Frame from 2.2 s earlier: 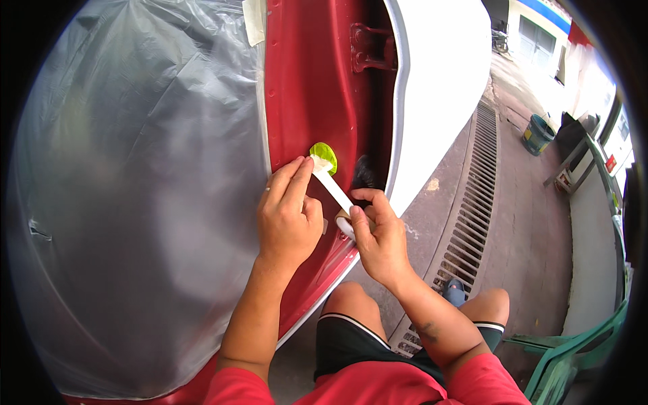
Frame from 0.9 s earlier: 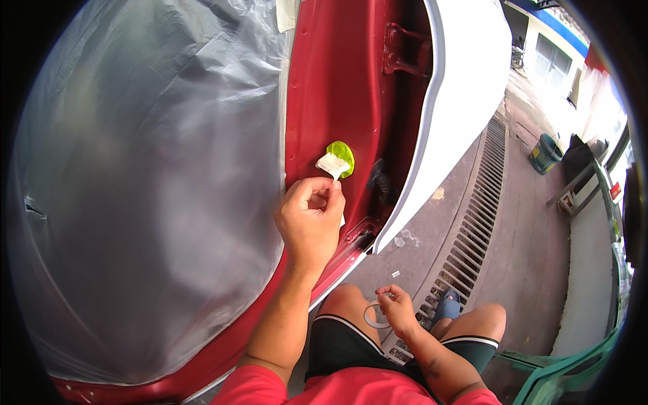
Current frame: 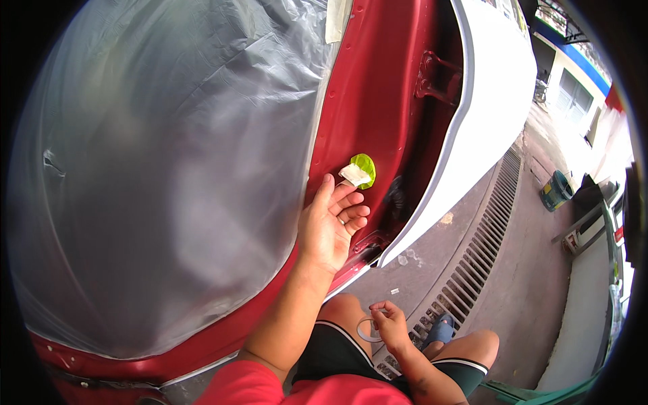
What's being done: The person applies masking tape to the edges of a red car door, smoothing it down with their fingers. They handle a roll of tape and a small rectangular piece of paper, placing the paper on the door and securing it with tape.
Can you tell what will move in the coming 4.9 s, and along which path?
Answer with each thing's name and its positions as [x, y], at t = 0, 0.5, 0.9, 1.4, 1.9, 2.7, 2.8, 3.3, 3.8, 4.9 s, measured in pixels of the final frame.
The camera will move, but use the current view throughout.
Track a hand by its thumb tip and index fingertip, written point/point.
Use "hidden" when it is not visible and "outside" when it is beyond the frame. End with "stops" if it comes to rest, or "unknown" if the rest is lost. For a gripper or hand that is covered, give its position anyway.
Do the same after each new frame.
left hand: [330, 177]/[351, 186] [321, 175]/[350, 177] [318, 179]/[338, 171] [329, 164]/[342, 166] [344, 174]/[348, 164] [356, 180]/[358, 168] [357, 187]/[362, 175] [338, 207]/[341, 206] [335, 186]/[327, 171] [346, 187]/[325, 167]
right hand: [373, 311]/[370, 308] [369, 310]/[367, 309] [368, 310]/[366, 309] [365, 312]/[362, 311] [363, 313]/[360, 313] [360, 314]/[357, 312] [359, 315]/[357, 313] [360, 315]/[358, 312] [357, 316]/[356, 314] [355, 319]/[354, 317]

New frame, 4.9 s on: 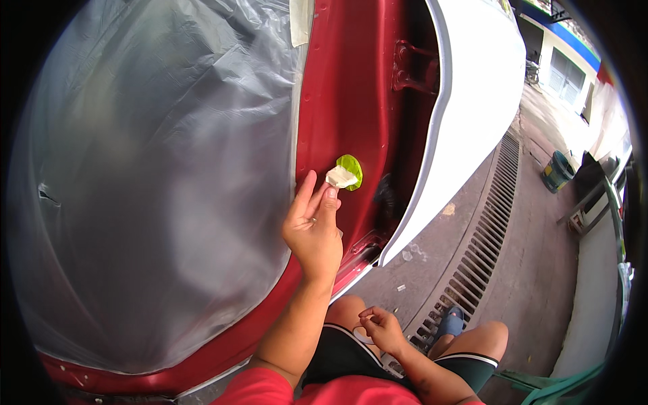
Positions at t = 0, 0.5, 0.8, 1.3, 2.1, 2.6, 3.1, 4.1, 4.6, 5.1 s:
roll of masking tape: [364, 334] [362, 335] [361, 335] [362, 334] [363, 339] [443, 287] [436, 273] [405, 308] [417, 309] [403, 310]
left hand: [334, 191]/[313, 173] [322, 179]/[327, 169] [333, 192]/[339, 172] [333, 180]/[341, 173] [352, 191]/[342, 162] [355, 211]/[317, 160] [385, 239]/[356, 200] [404, 322]/[396, 312] [412, 318]/[408, 310] [395, 313]/[393, 310]
right hand: [360, 320]/[359, 318] [358, 321]/[357, 319] [358, 322]/[357, 320] [359, 321]/[358, 319] [359, 327]/[360, 321] [433, 310]/[441, 304] [428, 300]/[432, 278] [404, 326]/[400, 316] [415, 327]/[411, 317] [400, 328]/[399, 320]

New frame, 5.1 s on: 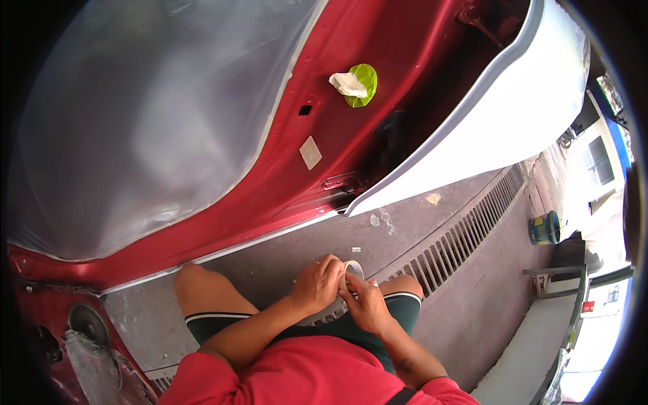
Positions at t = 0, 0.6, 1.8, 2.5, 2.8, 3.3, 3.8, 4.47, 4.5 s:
roll of masking tape: [351, 273] [413, 241] [487, 243] [494, 89] [445, 49] [427, 36] [430, 59] stops
strip of masking tape: hidden [369, 234] [387, 234] [390, 139] [379, 129] [388, 131] [388, 130] [388, 125] [388, 125]
left hand: [343, 273]/[342, 269] [346, 230]/[341, 231] [386, 229]/[377, 223] [362, 144]/[347, 145] [364, 145]/[343, 136] [377, 159]/[374, 140] [368, 158]/[380, 142] [367, 155]/[377, 137] [367, 155]/[377, 137]
right hand: [341, 291]/[343, 282] [398, 236]/[406, 203] [401, 246]/[446, 225] [450, 152]/[421, 142] [434, 114]/[412, 104] [438, 101]/[429, 105] [430, 119]/[428, 121] [420, 118]/[420, 121] [421, 118]/[421, 121]

